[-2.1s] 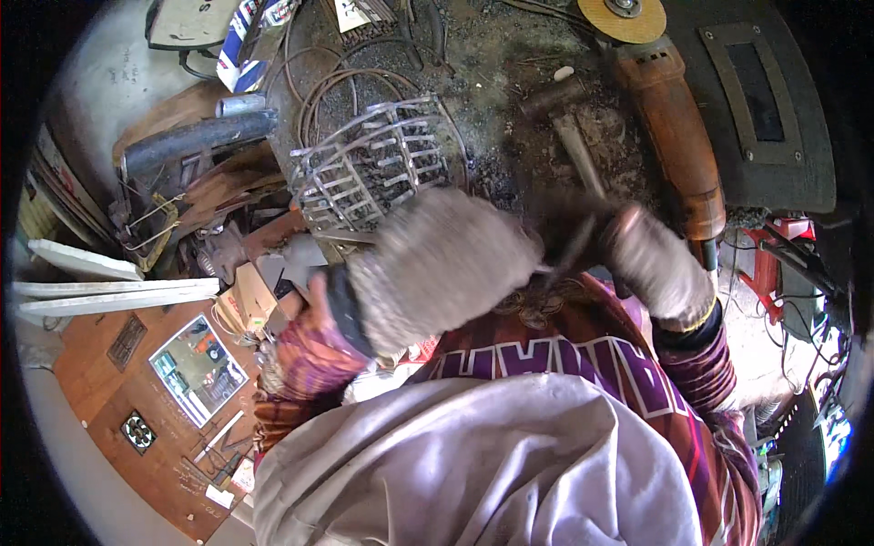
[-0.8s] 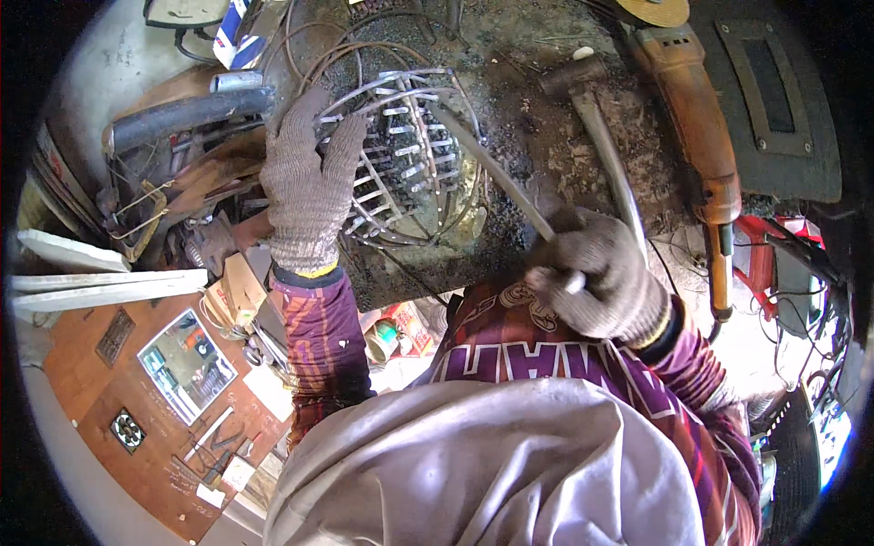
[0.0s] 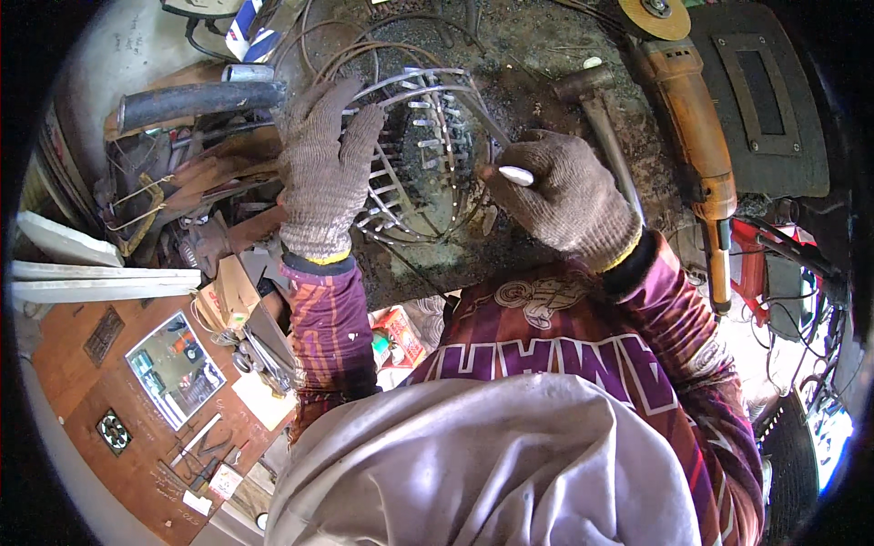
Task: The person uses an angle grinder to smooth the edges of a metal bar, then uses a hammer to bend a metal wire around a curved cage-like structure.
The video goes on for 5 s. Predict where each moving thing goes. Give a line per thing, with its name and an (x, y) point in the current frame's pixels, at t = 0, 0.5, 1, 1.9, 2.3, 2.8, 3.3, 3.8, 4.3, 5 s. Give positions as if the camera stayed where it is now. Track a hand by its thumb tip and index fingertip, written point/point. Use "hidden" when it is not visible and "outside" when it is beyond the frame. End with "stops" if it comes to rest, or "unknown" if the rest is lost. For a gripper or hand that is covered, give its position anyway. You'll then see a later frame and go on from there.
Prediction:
flat metal bar: (494, 131) (501, 136) (499, 128) (524, 165) (526, 164) (526, 169) (527, 136) (530, 125) (538, 129) (516, 85)
silver-white marker pen: (516, 175) (515, 193) (538, 190) (589, 250) (609, 243) (613, 247) (621, 206) (650, 190) (678, 181) (614, 55)
left hand: (377, 114)/(354, 84) (376, 114)/(356, 86) (376, 115)/(355, 87) (363, 122)/(345, 90) (353, 131)/(336, 98) (354, 134)/(335, 105) (357, 126)/(330, 92) (363, 126)/(346, 99) (372, 128)/(344, 97) (379, 120)/(353, 90)
right hand: (491, 183)/(501, 175) (513, 201)/(512, 193) (532, 186)/(499, 134) (549, 244)/(544, 190) (564, 236)/(561, 195) (571, 233)/(565, 196) (578, 189)/(562, 151) (590, 171)/(576, 139) (607, 168)/(596, 141) (547, 52)/(558, 43)

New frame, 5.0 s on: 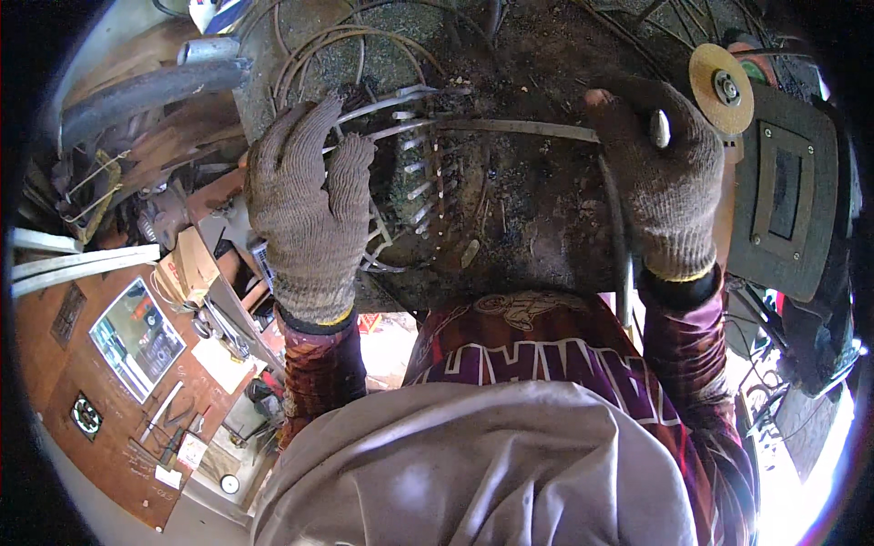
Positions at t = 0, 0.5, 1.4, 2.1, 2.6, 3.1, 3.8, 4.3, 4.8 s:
flat metal bar: (535, 128) (557, 120) (560, 181) (593, 212) (599, 252) (612, 300) (533, 188) (511, 194) (511, 194)
silver-white marker pen: (660, 130) (656, 120) (628, 280) (624, 276) (622, 295) (644, 347) (507, 210) (505, 230) (524, 251)
left hand: (361, 140)/(332, 99) (358, 142)/(330, 108) (371, 130)/(353, 93) (468, 102)/(461, 79) (457, 28)/outside (312, 260)/(275, 239) (366, 268)/(355, 250) (379, 287)/(368, 273) (383, 290)/(370, 278)
right hand: (584, 102)/(598, 88) (610, 71)/(614, 45) (571, 271)/(573, 226) (571, 270)/(573, 221) (579, 289)/(580, 248) (599, 304)/(592, 273) (534, 207)/(539, 174) (540, 234)/(546, 199) (567, 295)/(593, 281)

